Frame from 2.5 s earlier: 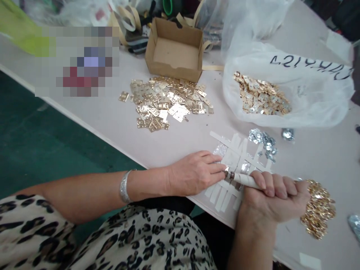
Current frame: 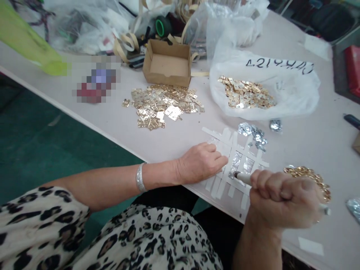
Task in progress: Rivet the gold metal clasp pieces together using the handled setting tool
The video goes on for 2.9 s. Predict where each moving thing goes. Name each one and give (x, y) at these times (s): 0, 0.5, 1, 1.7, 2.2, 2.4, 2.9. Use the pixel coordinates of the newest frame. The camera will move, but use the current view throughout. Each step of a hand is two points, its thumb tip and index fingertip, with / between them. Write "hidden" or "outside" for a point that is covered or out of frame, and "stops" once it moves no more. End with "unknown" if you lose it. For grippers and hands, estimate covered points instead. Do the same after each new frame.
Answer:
white-handled setting tool: (273, 190) (260, 182) (258, 173) (253, 168) (250, 172) (249, 175) (270, 191)
left hand: (223, 168)/(218, 166) (213, 170)/(212, 169) (213, 177)/(217, 171) (212, 178)/(216, 173) (208, 173)/(206, 173) (211, 171)/(210, 166) (218, 169)/(219, 164)
right hand: (288, 182)/(287, 202) (272, 169)/(273, 188) (284, 168)/(281, 186) (271, 160)/(270, 179) unknown

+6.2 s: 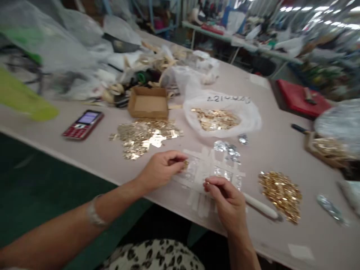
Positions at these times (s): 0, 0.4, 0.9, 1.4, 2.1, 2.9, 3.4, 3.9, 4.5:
gold clasp plate: (185, 164) (192, 173) (192, 178) (196, 180) (195, 178) stops
small gold clasp knob: (206, 181) (194, 173) (194, 178) hidden hidden hidden hidden hidden hidden
left hand: (183, 163)/(183, 159) (190, 174)/(194, 168) (187, 180)/(198, 178) (187, 184)/(195, 182) (189, 189)/(196, 184) (190, 189)/(194, 185) (190, 190)/(194, 184) (190, 191)/(194, 185) (186, 187)/(194, 183)
right hand: (205, 185)/(204, 184) (195, 180)/(195, 175) (197, 180)/(200, 174) (199, 188)/(194, 182) (225, 159)/(221, 154) (200, 179)/(194, 176) (200, 180)/(191, 177) (199, 180)/(189, 177) (231, 188)/(232, 180)

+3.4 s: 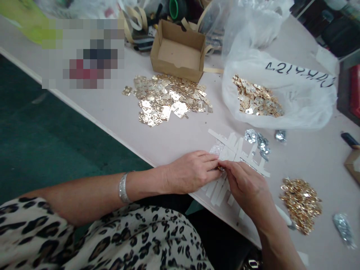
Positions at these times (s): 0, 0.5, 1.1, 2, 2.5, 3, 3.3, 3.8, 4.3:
right hand: (230, 172)/(219, 165) (228, 171)/(217, 164) (263, 190)/(266, 182) (223, 170)/(220, 170) (228, 170)/(226, 169) (228, 168)/(223, 162) (231, 170)/(229, 168) (224, 169)/(222, 169) (228, 166)/(227, 173)

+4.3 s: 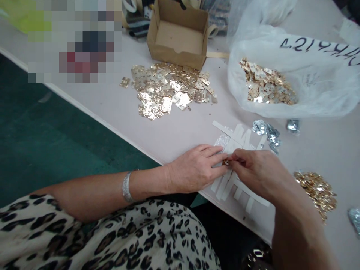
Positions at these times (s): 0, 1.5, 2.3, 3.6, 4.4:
white-handled setting tool: hidden (275, 177) (268, 169) (325, 230) (274, 180)
left hand: (219, 173)/(227, 168) (221, 173)/(224, 168) (221, 174)/(221, 170) (229, 159)/(234, 163) (218, 172)/(224, 169)
right hand: (234, 160)/(233, 167) (323, 172)/(299, 192) (274, 162)/(274, 190) (350, 206)/(343, 236) (300, 176)/(294, 192)

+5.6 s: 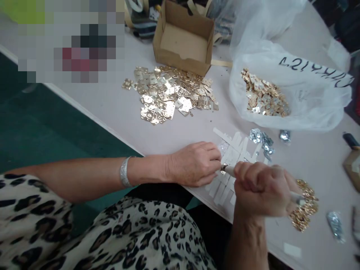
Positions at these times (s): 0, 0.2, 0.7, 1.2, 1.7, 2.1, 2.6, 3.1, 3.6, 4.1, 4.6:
white-handled setting tool: (259, 182) (283, 203) (264, 188) (270, 197) stops
gold clasp plate: hidden hidden hidden hidden hidden (189, 111) (192, 111) (216, 144) (227, 166) (232, 167) (231, 168)
small gold clasp knob: (245, 168) (245, 168) (245, 168) (244, 166) (252, 169) (251, 169) (252, 169) (237, 171) (227, 167) (231, 170) hidden
left hand: (216, 173)/(212, 171) (217, 174)/(217, 168) (224, 170)/(225, 165) (259, 147)/(257, 148) (185, 101)/(189, 102) (183, 109)/(185, 110) (185, 106)/(187, 108) (211, 140)/(218, 139) (223, 165)/(231, 169) (228, 169)/(237, 170) (226, 169)/(233, 172)
right hand: (269, 168)/(270, 191) (299, 190)/(292, 217) (258, 183)/(263, 178) (244, 172)/(244, 166) (255, 175)/(256, 169) (254, 174)/(255, 167) (255, 175)/(256, 168) (240, 177)/(240, 171) (230, 173)/(227, 169) (232, 172)/(234, 165) (231, 172)/(230, 166)

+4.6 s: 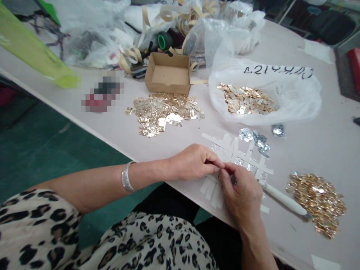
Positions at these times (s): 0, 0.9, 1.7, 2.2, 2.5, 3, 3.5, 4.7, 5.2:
white-handled setting tool: (282, 199) (282, 199) (282, 199) (282, 199) (282, 199) (307, 197) (263, 182) (255, 179) (249, 179)
gold clasp plate: (222, 168) (215, 169) (212, 170) (211, 170) (211, 170) (215, 168) (215, 168) (213, 168) (212, 166)
left hand: (216, 169)/(224, 170) (215, 175)/(215, 175) (208, 178)/(214, 175) (208, 179)/(211, 176) (208, 178)/(212, 176) (208, 179)/(213, 174) (208, 178)/(213, 175) (207, 178)/(210, 176) (205, 176)/(205, 178)
right hand: (222, 171)/(222, 166) (253, 152)/(248, 147) (234, 162)/(237, 157) (216, 169)/(219, 168) (236, 169)/(238, 163) (305, 192)/(305, 183) (282, 169)/(280, 190) (246, 158)/(256, 187) (240, 162)/(254, 192)

